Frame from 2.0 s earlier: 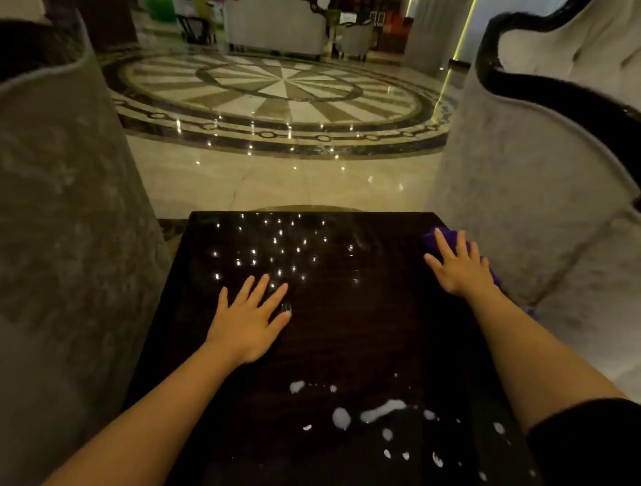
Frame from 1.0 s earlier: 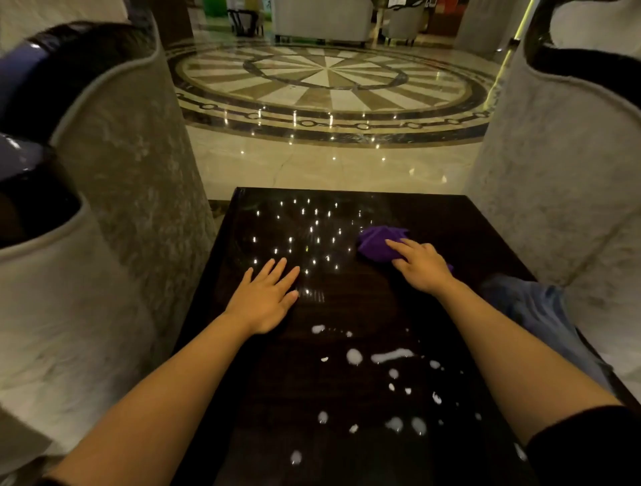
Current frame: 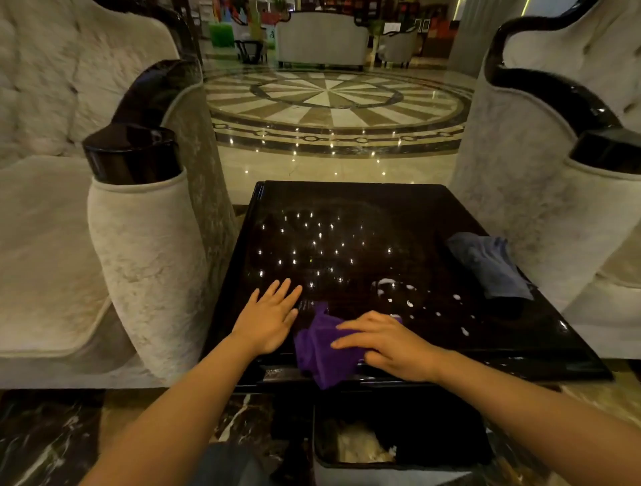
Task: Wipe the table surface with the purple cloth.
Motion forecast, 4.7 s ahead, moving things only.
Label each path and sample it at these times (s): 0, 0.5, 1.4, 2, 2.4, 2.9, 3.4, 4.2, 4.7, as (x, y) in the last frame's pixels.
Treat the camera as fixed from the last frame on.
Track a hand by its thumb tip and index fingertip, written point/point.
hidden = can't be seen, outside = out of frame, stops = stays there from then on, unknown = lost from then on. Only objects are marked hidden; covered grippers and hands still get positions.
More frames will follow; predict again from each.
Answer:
purple cloth: (329, 347) (386, 295) (381, 281) (396, 363) (430, 266) (434, 283) (396, 344) (386, 353) (383, 358)
right hand: (358, 351)/(329, 341) (414, 295)/(386, 284) (387, 285)/(378, 267) (414, 381)/(396, 349) (439, 273)/(433, 259) (438, 288)/(438, 275) (404, 365)/(399, 335) (391, 392)/(390, 353) (385, 409)/(391, 361)

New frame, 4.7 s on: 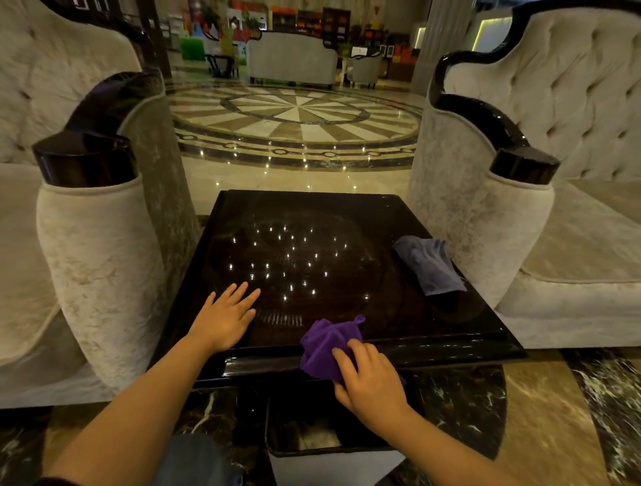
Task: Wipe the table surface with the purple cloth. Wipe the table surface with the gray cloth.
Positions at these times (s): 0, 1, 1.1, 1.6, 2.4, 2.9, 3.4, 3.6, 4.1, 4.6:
purple cloth: (332, 349) (357, 282) (359, 266) (381, 217) (350, 295) (349, 389) (372, 347) (375, 280) (391, 192) (392, 211)
left hand: (254, 307)/(257, 284) (281, 278)/(281, 254) (286, 275)/(285, 251) (303, 258)/(301, 240) (293, 288)/(293, 269) (287, 316)/(289, 293) (290, 306)/(291, 282) (297, 283)/(295, 260) (307, 246)/(303, 228) (306, 245)/(303, 229)
right hand: (334, 396)/(338, 350) (355, 301)/(366, 265) (359, 280)/(369, 245) (382, 229)/(387, 209) (356, 313)/(346, 290) (371, 428)/(348, 397) (392, 362)/(378, 332) (388, 296)/(381, 272) (397, 203)/(401, 189) (391, 215)/(401, 200)

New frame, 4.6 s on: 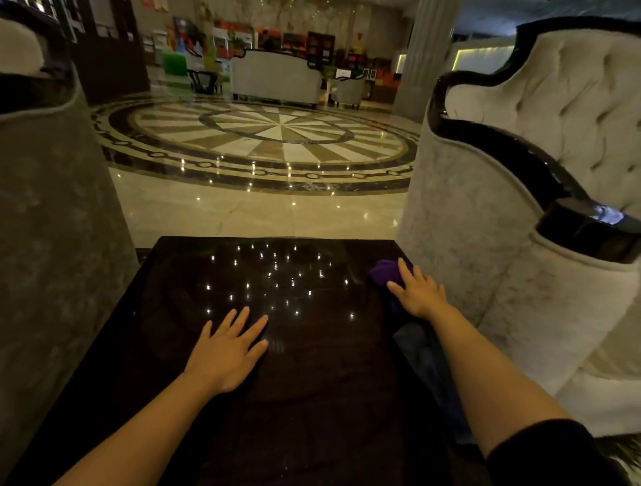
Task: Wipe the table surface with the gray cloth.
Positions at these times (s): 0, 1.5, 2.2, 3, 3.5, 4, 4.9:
purple cloth: (390, 276) (405, 299) stops
gray cloth: (429, 369) (299, 384) outside (453, 388) (400, 403) outside (437, 375)
left hand: (265, 338)/(264, 308) (146, 458)/(154, 404) (145, 461)/(154, 408) (147, 456)/(154, 402) stops
right hand: (389, 281)/(401, 258) (259, 384)/(255, 346) outside (439, 388)/(450, 354) (385, 415)/(389, 369) outside (425, 374)/(433, 343)

